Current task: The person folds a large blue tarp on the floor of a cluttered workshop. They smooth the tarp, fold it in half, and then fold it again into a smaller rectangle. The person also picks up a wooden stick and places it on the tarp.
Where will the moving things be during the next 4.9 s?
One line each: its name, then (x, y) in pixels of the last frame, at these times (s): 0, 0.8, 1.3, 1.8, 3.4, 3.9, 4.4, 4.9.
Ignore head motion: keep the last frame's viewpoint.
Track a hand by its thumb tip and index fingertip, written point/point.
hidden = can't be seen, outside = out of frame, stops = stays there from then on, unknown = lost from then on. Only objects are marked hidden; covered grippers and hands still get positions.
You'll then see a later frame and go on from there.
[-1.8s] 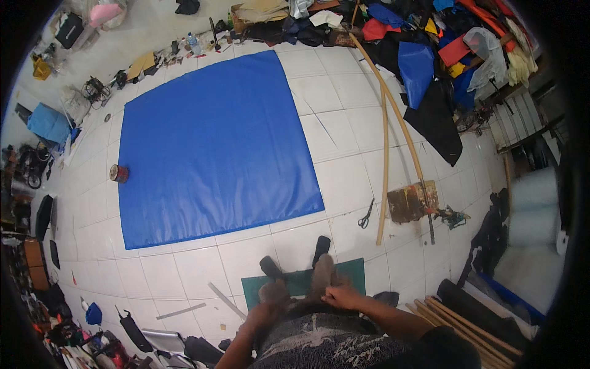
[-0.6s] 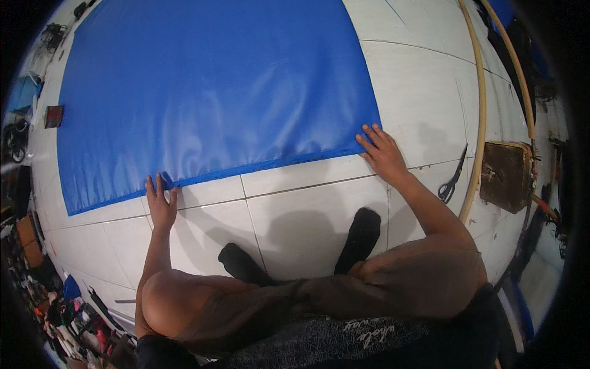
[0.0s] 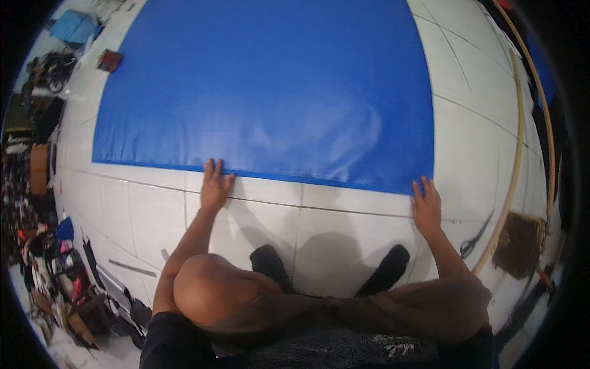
long light-brown wooden stick: (519, 157) (519, 157) (519, 157) (522, 155) (384, 13) (381, 22) (336, 40) (436, 51)
left hand: (233, 175)/(218, 160) (226, 173)/(208, 170) (210, 179)/(190, 173) (225, 172)/(203, 166) unknown
right hand: (415, 200)/(416, 183) (478, 256)/(488, 262) (467, 228)/(473, 233) (476, 249)/(482, 251) (433, 116)/(440, 107) (432, 153)/(441, 137) (412, 156)/(418, 139) (449, 171)/(459, 158)

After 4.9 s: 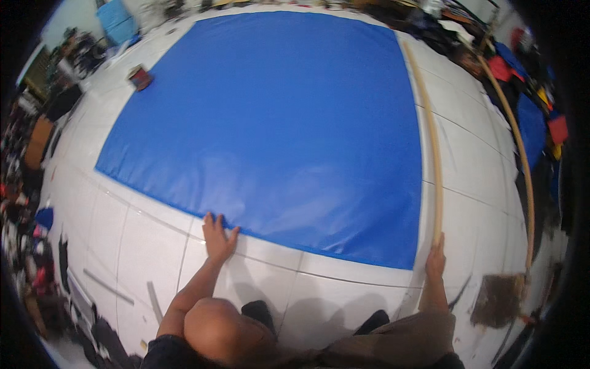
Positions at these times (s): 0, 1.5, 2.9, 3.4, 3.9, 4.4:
long light-brown wooden stick: (435, 143) (217, 163) (199, 264) (187, 263) (191, 262) (198, 264)
left hand: (239, 229)/(219, 214) (206, 235)/(198, 232) (227, 229)/(216, 216) (249, 252)/(242, 241) (264, 291)/(260, 274) (247, 239)/(236, 236)
right hand: (435, 245)/(444, 234) (328, 244)/(328, 223) (347, 276)/(351, 254) (342, 306)/(346, 290) (337, 300)/(341, 286) (340, 301)/(344, 286)

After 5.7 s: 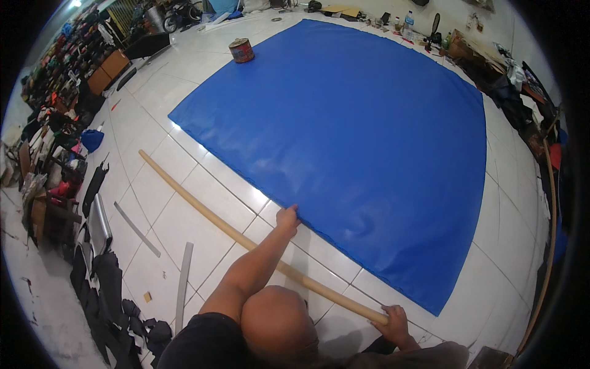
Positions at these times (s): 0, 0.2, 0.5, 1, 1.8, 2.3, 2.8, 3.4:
long light-brown wooden stick: (251, 245) (254, 245) (256, 246) (250, 245) (284, 267) (275, 257) (275, 257) (299, 225)
left hand: (296, 205)/(296, 205) (299, 207)/(300, 206) (300, 207)/(300, 208) (296, 210)/(297, 214) (302, 242)/(299, 239) (312, 250)/(319, 228) (309, 241)/(309, 219) (269, 198)/(265, 203)
right hand: (374, 324)/(385, 309) (375, 325)/(386, 309) (376, 325)/(386, 309) (375, 324)/(385, 309) (372, 325)/(382, 311) (403, 307)/(420, 290) (399, 306)/(414, 291) (412, 299)/(418, 285)

